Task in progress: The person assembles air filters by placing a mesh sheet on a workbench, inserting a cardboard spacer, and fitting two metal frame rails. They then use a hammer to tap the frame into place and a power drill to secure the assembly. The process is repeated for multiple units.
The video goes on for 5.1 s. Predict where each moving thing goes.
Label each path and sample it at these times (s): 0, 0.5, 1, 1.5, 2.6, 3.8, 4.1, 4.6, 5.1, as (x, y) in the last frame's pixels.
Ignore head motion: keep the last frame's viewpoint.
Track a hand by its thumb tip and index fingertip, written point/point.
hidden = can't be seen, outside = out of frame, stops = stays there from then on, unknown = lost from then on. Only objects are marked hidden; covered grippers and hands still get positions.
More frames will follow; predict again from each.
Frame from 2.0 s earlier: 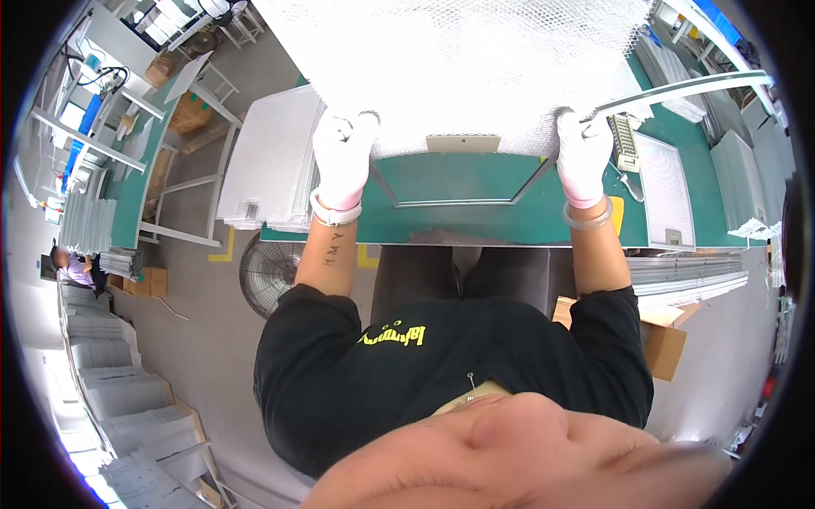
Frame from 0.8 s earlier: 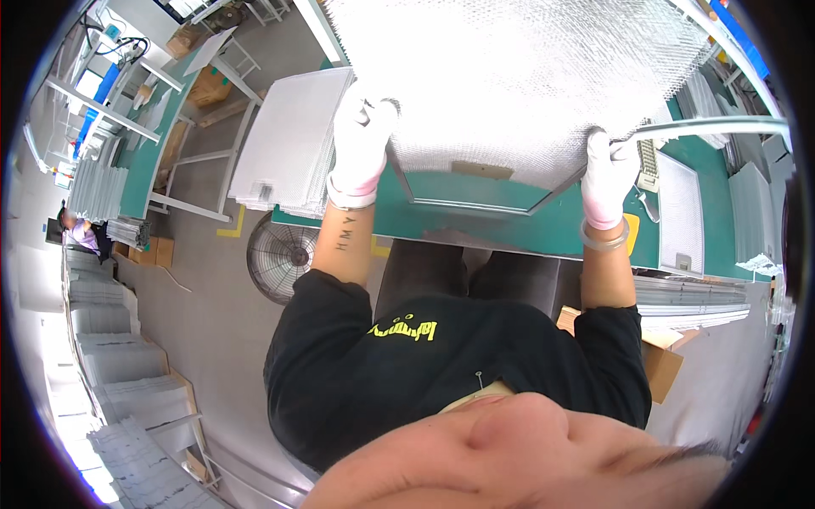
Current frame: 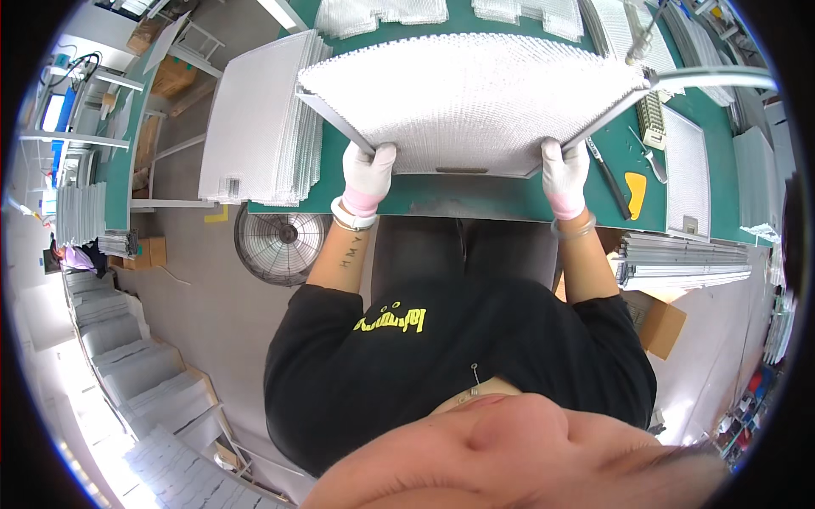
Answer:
silver mesh filter sheet: (469, 99) (485, 141) (480, 275) (480, 275) (480, 271) (467, 105) (476, 206) (477, 269) (479, 270)
metal filter frame: (469, 115) (485, 146) (480, 275) (480, 275) (480, 271) (468, 114) (476, 206) (477, 269) (479, 270)
left hand: (392, 145)/(381, 120) (343, 139)/(350, 123) (411, 223)/(432, 191) (459, 194)/(469, 177) (402, 238)/(438, 212) (353, 85)/(347, 66) (366, 215)/(378, 199) (415, 203)/(434, 180) (434, 167)/(435, 167)
right hand: (538, 138)/(541, 116) (606, 121)/(610, 114) (580, 336)/(594, 309) (575, 337)/(580, 312) (593, 327)/(591, 299) (569, 124)/(608, 98) (619, 182)/(607, 185) (583, 339)/(601, 302) (598, 344)/(592, 299)

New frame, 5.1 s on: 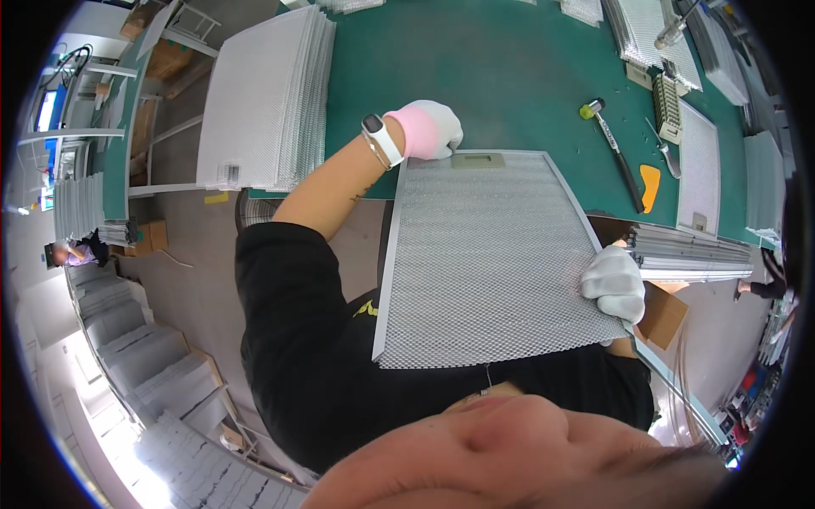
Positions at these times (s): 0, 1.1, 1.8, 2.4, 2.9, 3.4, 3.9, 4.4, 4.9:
silver mesh filter sheet: (490, 261) (498, 143) (495, 107) (479, 123) (471, 109) (472, 114) (497, 126) (490, 187) (511, 182)
metal filter frame: (490, 261) (498, 147) (495, 101) (479, 112) (471, 103) (471, 109) (497, 120) (490, 197) (509, 193)
left hand: (443, 150)/(445, 149) (408, 140)/(408, 128) (367, 51)/(364, 40) (379, 66)/(321, 40) (372, 47)/(335, 35) (374, 61)/(356, 32) (347, 111)/(341, 89) (392, 199)/(362, 178) (407, 206)/(281, 126)
right hand: (607, 344)/(605, 300) (656, 158)/(732, 142) (630, 85)/(599, 38) (552, 82)/(483, 18) (514, 62)/(441, 25) (513, 81)/(455, 37) (655, 143)/(658, 102) (615, 238)/(623, 219) (642, 233)/(622, 209)

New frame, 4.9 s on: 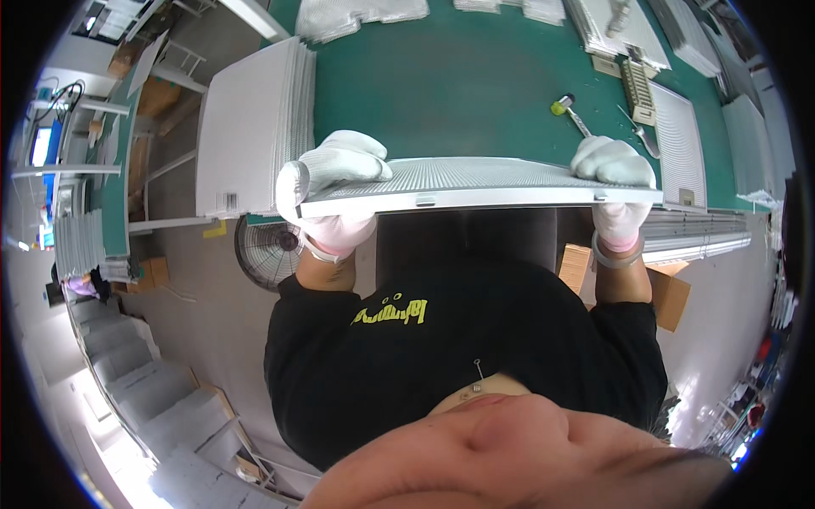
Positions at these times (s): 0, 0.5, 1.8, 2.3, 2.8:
silver mesh filter sheet: (478, 176) (400, 86) (417, 77) (417, 81) (418, 74)
metal filter frame: (478, 186) (401, 81) (417, 77) (417, 81) (418, 74)
black-handled hammer with yellow tip: (577, 121) (577, 125) (719, 149) (603, 141) (609, 142)
left hand: (389, 209)/(275, 147) (533, 106)/(583, 89) (565, 92)/(549, 73) (573, 109)/(555, 103) (574, 86)/(556, 90)
right hand: (613, 206)/(595, 190) (587, 147)/(594, 144) (694, 154)/(687, 124) (610, 158)/(608, 125) unknown

